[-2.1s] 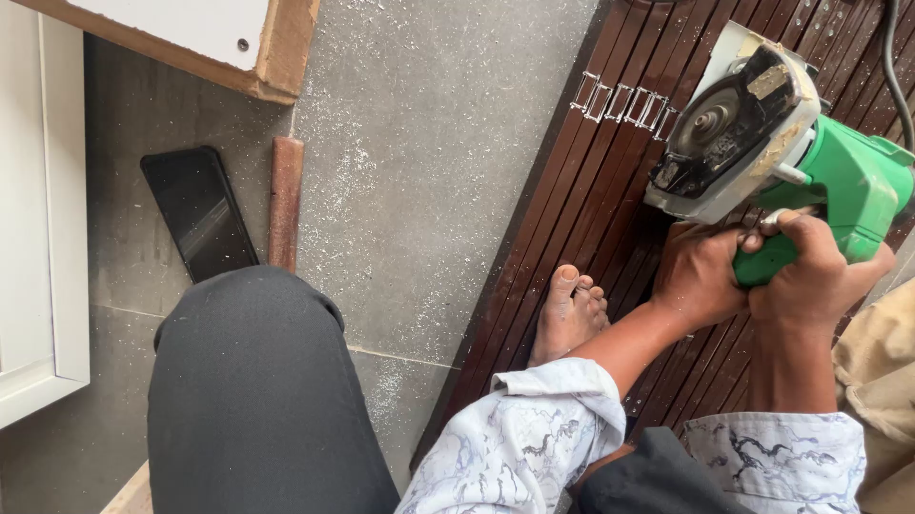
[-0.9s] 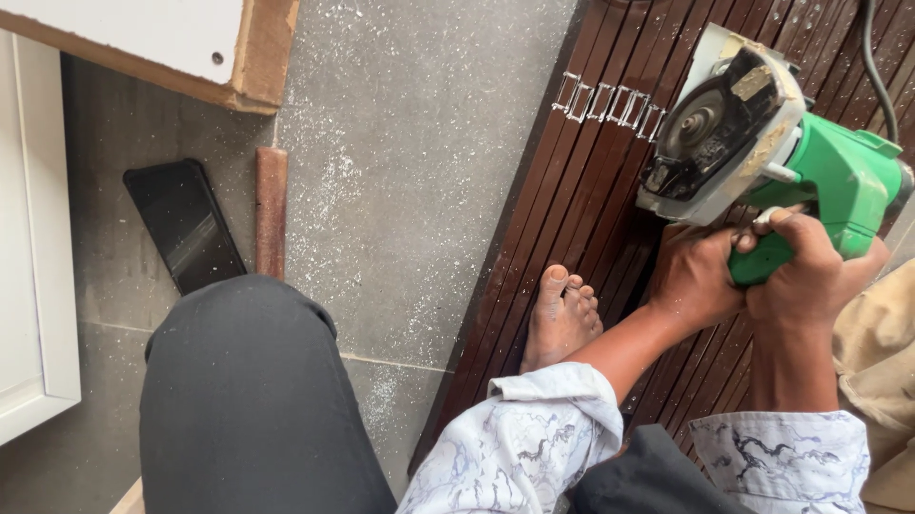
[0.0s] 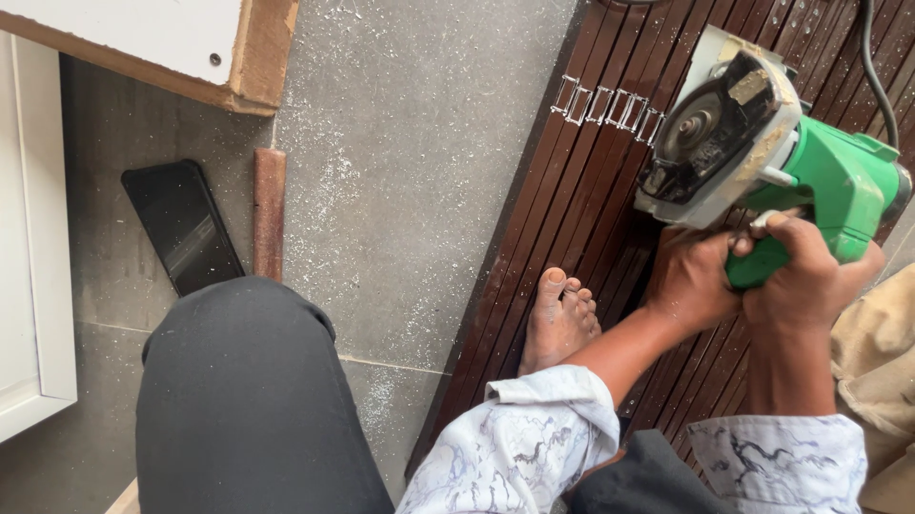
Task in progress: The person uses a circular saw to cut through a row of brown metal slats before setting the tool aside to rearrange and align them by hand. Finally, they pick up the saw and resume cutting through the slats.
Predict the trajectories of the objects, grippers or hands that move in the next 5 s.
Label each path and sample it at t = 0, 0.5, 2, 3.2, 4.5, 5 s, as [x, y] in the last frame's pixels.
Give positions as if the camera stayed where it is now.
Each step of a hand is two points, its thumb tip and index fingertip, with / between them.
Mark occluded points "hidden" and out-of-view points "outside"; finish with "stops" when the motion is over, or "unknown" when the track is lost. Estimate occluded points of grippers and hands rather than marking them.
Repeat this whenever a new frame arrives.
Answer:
green circular saw: [768, 147] [775, 152] [788, 161] [780, 157] [792, 166] [783, 165]
left hand: [752, 269]/[735, 260] [762, 276]/[748, 263] [773, 282]/[763, 267] [760, 287]/[746, 268] [768, 287]/[760, 277] [762, 286]/[751, 277]
right hand: [785, 219]/[784, 214] [794, 220]/[797, 219] [813, 221]/[815, 207] [794, 234]/[793, 225] [809, 239]/[810, 240] [799, 238]/[799, 236]

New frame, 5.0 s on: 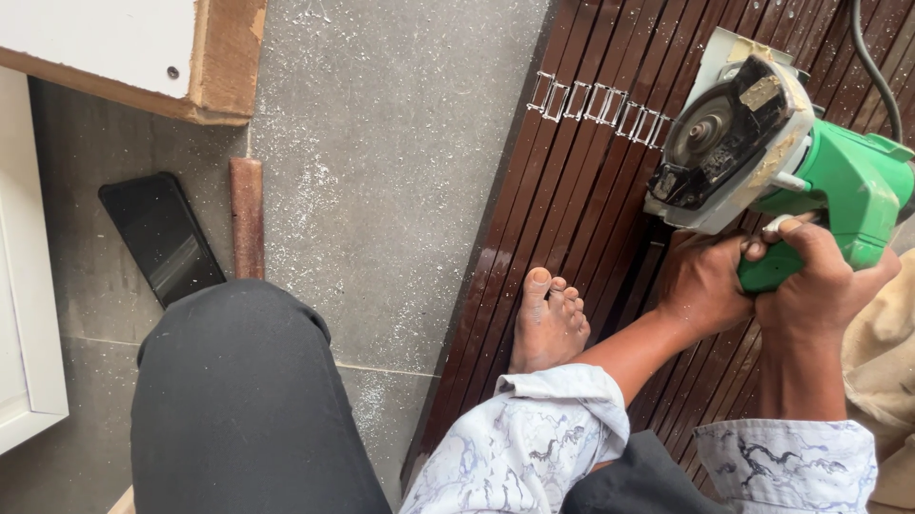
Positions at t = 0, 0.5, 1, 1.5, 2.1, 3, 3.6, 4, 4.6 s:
green circular saw: [779, 151] [817, 139] outside outside outside [908, 199] [763, 205] [759, 198] [755, 186]
bundle of long brown notched slats: [569, 186] [569, 186] [561, 212] [577, 202] [553, 186] [568, 192] [547, 175] stops
left hand: [759, 277]/[748, 267] [833, 294]/[829, 252] [592, 356]/[595, 346] [629, 345]/[593, 321] [577, 361]/[563, 340] [611, 355]/[602, 335] [742, 328]/[733, 298] [736, 313]/[720, 301] [732, 305]/[720, 291]
right hand: [794, 228]/[794, 226] [883, 194]/[874, 197] outside outside outside outside [798, 260]/[796, 248] [779, 260]/[770, 262] [774, 251]/[762, 254]

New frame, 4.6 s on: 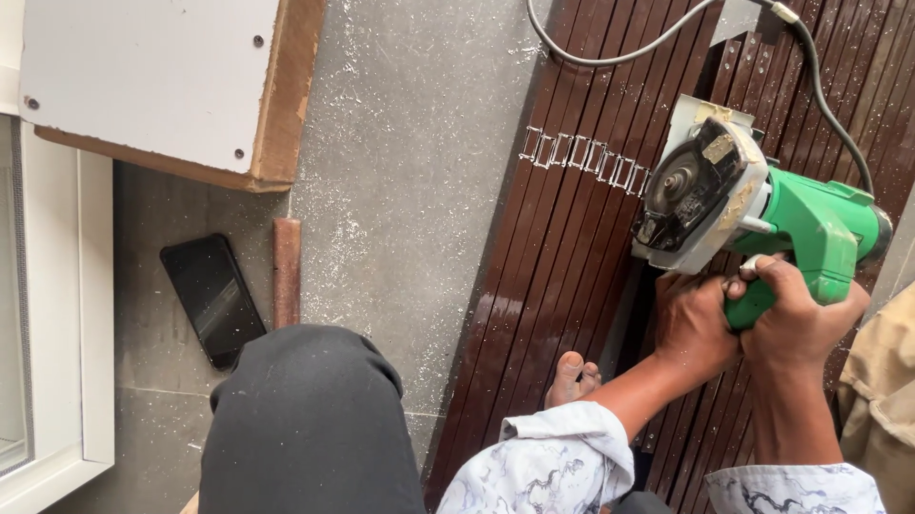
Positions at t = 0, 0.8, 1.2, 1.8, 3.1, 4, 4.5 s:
green circular saw: [748, 207] [745, 205] [756, 204] [751, 203] [747, 203] outside outside
bundle of short brown slats: [743, 79] [743, 79] [743, 79] [743, 79] [743, 79] [743, 79] [851, 333]
left hand: [745, 313]/[732, 302] [747, 312]/[730, 300] [760, 321]/[743, 304] [759, 318]/[736, 301] [747, 316]/[732, 304] [821, 437]/[855, 418] [822, 440]/[832, 419]
right hand: [770, 260]/[761, 263] [762, 260]/[758, 259] [788, 261]/[785, 261] [778, 263]/[770, 261] [773, 266]/[766, 266] outside outside

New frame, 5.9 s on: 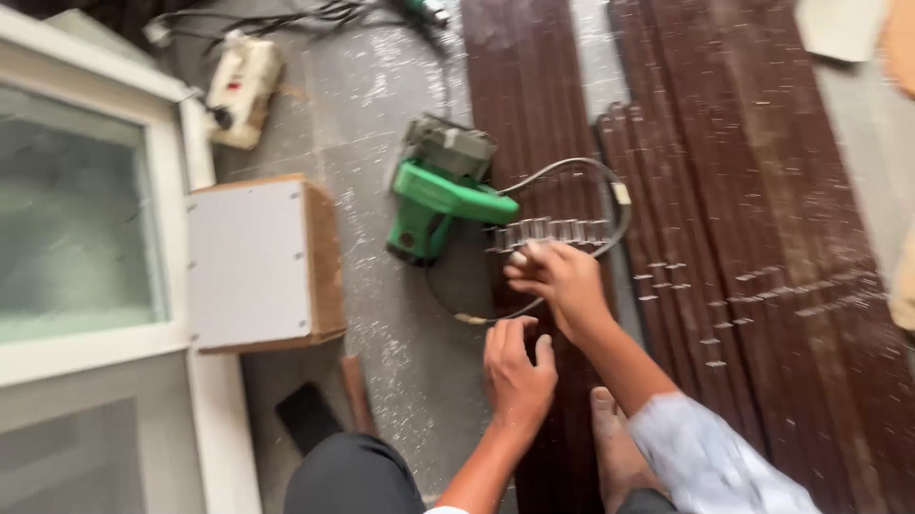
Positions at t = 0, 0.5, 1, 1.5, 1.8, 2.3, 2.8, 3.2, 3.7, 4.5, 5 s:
bundle of short brown slats: [655, 278] [657, 273] [640, 234] [645, 226] stops
single long brown slat: hidden hidden hidden hidden hidden hidden hidden hidden [720, 278] [721, 306] [693, 256]
left hand: [545, 339]/[533, 323] [584, 374]/[589, 309] [597, 352]/[592, 303] [638, 320]/[634, 260] [637, 322]/[641, 264] [638, 325]/[643, 267] [636, 307]/[665, 267] stops
right hand: [537, 245]/[525, 252] [655, 373]/[730, 354] [642, 371]/[715, 343] [673, 343]/[692, 329] [666, 308]/[684, 297] [658, 261]/[674, 257] [673, 257]/[680, 252] [679, 278]/[688, 275] [681, 288]/[688, 287] [731, 370]/[755, 365] [699, 310]/[708, 287]

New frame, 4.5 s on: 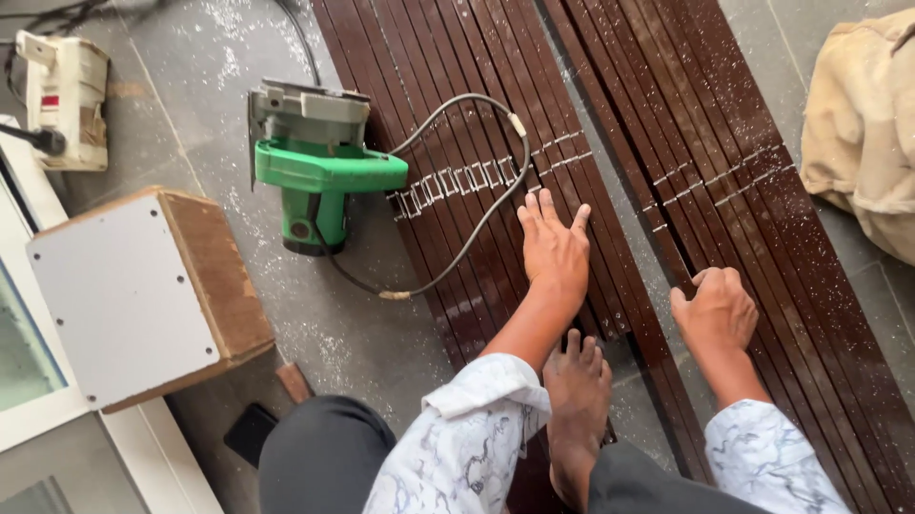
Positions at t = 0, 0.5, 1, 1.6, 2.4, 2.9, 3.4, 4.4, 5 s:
bundle of short brown slats: [555, 161] [555, 161] [555, 161] [555, 161] [564, 157] [562, 157] [566, 153] [564, 145] [556, 136]
single long brown slat: [659, 226] [620, 181] [613, 174] [609, 167] [606, 168] [605, 168] [607, 159] [606, 150] [600, 147]
left hand: [567, 242]/[584, 200] [568, 243]/[585, 198] [567, 243]/[585, 198] [567, 243]/[585, 198] [539, 287]/[496, 248] [578, 299]/[542, 229] [575, 287]/[541, 210] [572, 293]/[543, 241] [535, 264]/[526, 229]
right hand: [676, 291]/[698, 281] [633, 239]/[639, 212] [624, 217]/[629, 188] [610, 220]/[625, 182] [565, 271]/[631, 174] [562, 267]/[626, 170] [561, 253]/[624, 157] [553, 245]/[623, 150] [562, 239]/[621, 160]

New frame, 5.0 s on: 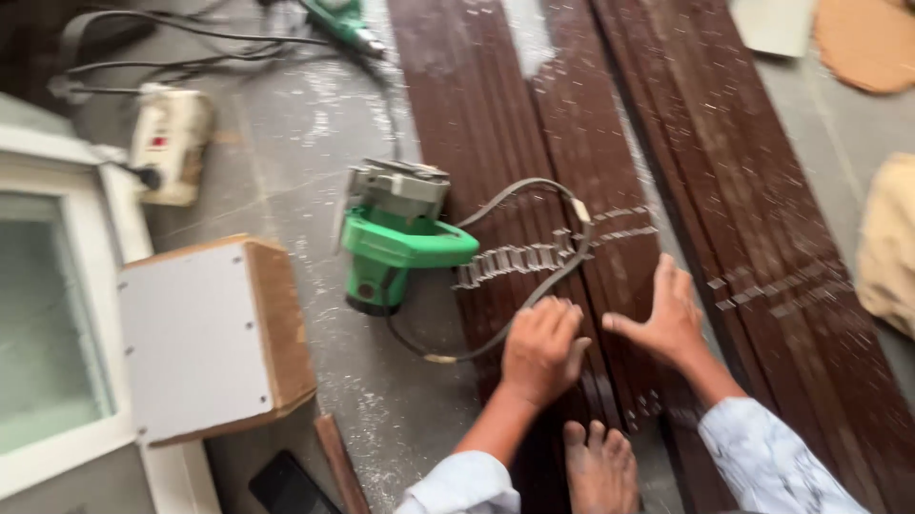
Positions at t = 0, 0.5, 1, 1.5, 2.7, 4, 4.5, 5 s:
green circular saw: [393, 233] [393, 233] [393, 233] [393, 233] [379, 232] [408, 173] [659, 230] [611, 233]
bundle of short brown slats: [612, 228] [606, 230] [589, 229] [599, 220] [618, 243] stops
left hand: [582, 347]/[576, 313] [613, 365]/[623, 315] [605, 364]/[614, 314] [615, 360]/[621, 312] [451, 243]/[450, 233] [450, 206]/[422, 219] [711, 259]/[667, 246] [667, 273]/[662, 275]
right hand: [606, 322]/[671, 254] [667, 320]/[678, 298] [675, 322]/[670, 334] [657, 331]/[678, 332] [675, 321]/[667, 299] unknown

